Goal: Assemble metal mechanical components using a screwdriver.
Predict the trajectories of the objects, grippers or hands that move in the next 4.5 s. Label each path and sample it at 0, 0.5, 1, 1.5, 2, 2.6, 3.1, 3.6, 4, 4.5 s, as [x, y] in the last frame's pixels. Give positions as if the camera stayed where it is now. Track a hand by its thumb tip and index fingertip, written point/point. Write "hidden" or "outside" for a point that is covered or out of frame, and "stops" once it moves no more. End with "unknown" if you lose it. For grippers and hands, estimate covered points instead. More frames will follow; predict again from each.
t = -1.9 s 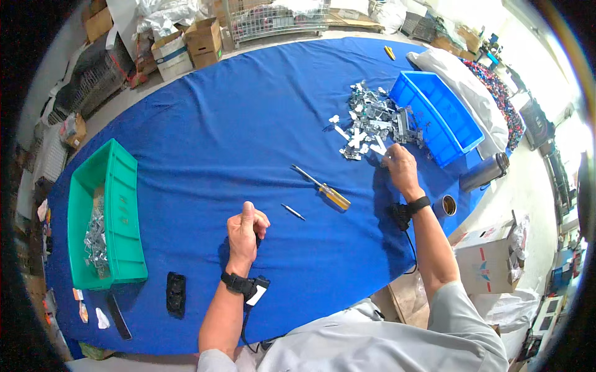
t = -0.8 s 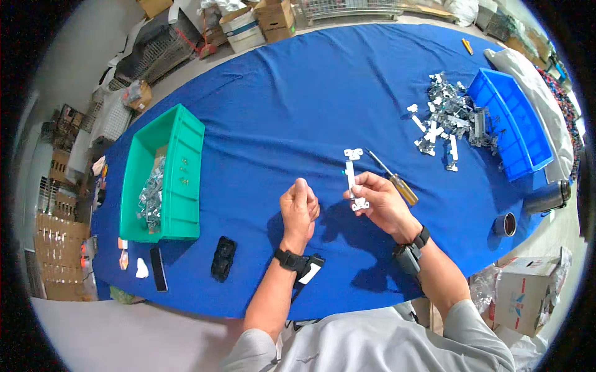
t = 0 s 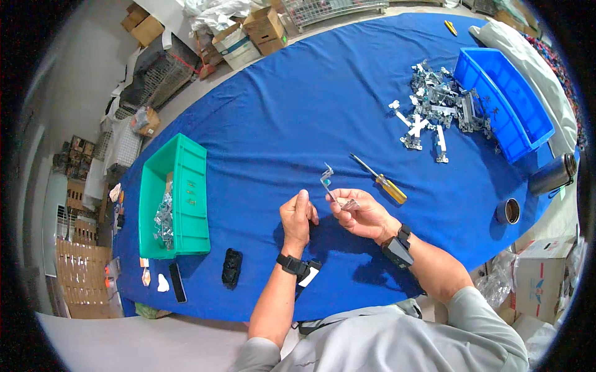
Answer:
silver metal bracket with green screw: [332, 192] [342, 194] [349, 206] [338, 208] [321, 206] [314, 216] [311, 198] [310, 206] [305, 205] [306, 204]
yellow-handled screwdriver: [380, 179] [380, 179] [380, 179] [380, 179] [380, 179] [380, 179] [381, 177] [348, 158] stops
left hand: [301, 191]/[306, 213] [306, 190]/[309, 213] [308, 191]/[311, 212] [306, 193]/[310, 213] [297, 190]/[307, 182] [306, 192]/[316, 193] [307, 174]/[314, 172] [312, 189]/[314, 183] [300, 190]/[305, 185] [301, 182]/[306, 181]
right hand: [344, 197]/[332, 197] [347, 192]/[336, 197] [354, 213]/[350, 221] [343, 207]/[338, 218] [323, 215]/[320, 215] [319, 220]/[317, 222] [388, 195]/[397, 179] [357, 161]/[356, 160] [362, 168]/[362, 162] [365, 158]/[366, 157]

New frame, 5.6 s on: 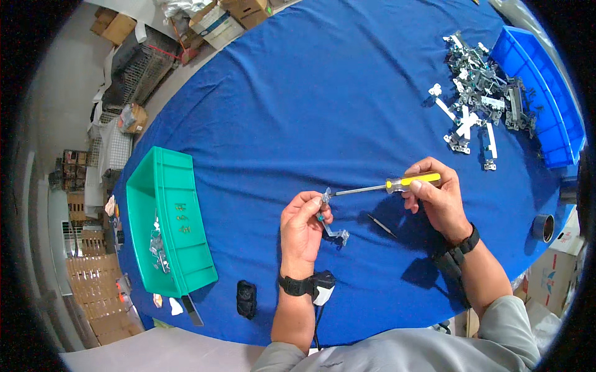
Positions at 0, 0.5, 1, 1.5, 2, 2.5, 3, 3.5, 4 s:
right hand: [412, 181]/[408, 174] [408, 186]/[405, 177] [411, 183]/[406, 174] [408, 184]/[404, 176] [409, 183]/[404, 174] [403, 186]/[403, 179] [406, 189]/[410, 177] [404, 194]/[408, 177] [406, 189]/[410, 170]

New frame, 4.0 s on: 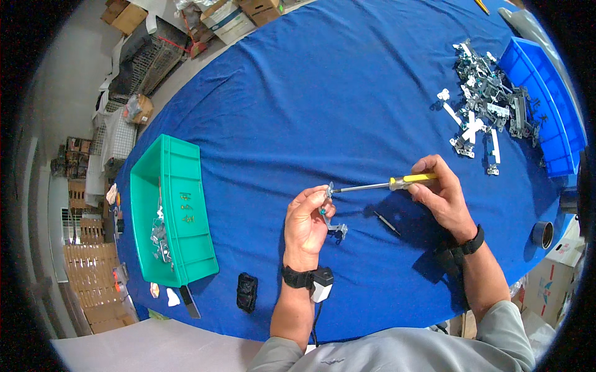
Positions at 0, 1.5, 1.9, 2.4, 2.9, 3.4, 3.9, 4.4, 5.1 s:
silver metal bracket with green screw: [328, 213] [336, 233] [351, 223] [351, 230] [356, 232] [356, 235] [357, 230] [347, 214] [343, 217]
left hand: [320, 193]/[324, 188] [333, 207]/[332, 210] [332, 203]/[336, 205] [340, 205]/[341, 210] [346, 207]/[348, 212] [346, 212]/[346, 214] [344, 207]/[343, 209] [343, 199]/[344, 204] [337, 205]/[338, 205]
right hand: [412, 188]/[416, 170] [411, 182]/[411, 182] [407, 189]/[409, 184] [403, 194]/[407, 175] [357, 202]/[364, 209] [358, 208]/[366, 219] [353, 219]/[365, 215] [347, 235]/[358, 219] [349, 236]/[358, 225]

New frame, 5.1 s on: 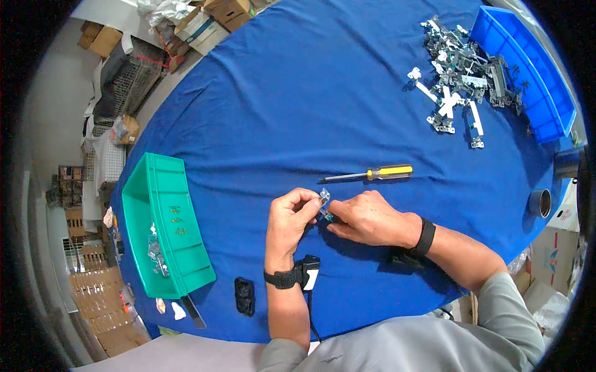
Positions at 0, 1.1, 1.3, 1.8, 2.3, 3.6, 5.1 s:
silver metal bracket with green screw: [327, 210] [325, 211] [325, 211] [326, 211] [327, 212] [334, 224] [329, 220]
left hand: [319, 199]/[321, 199] [317, 200]/[320, 201] [318, 201]/[320, 200] [317, 200]/[319, 200] [320, 201]/[322, 199] [329, 205]/[333, 198] [325, 199]/[329, 193]
right hand: [335, 229]/[343, 216] [333, 228]/[340, 216] [333, 228]/[338, 215] [333, 229]/[339, 215] [331, 233]/[340, 218] [341, 195]/[348, 208] [342, 191]/[351, 193]

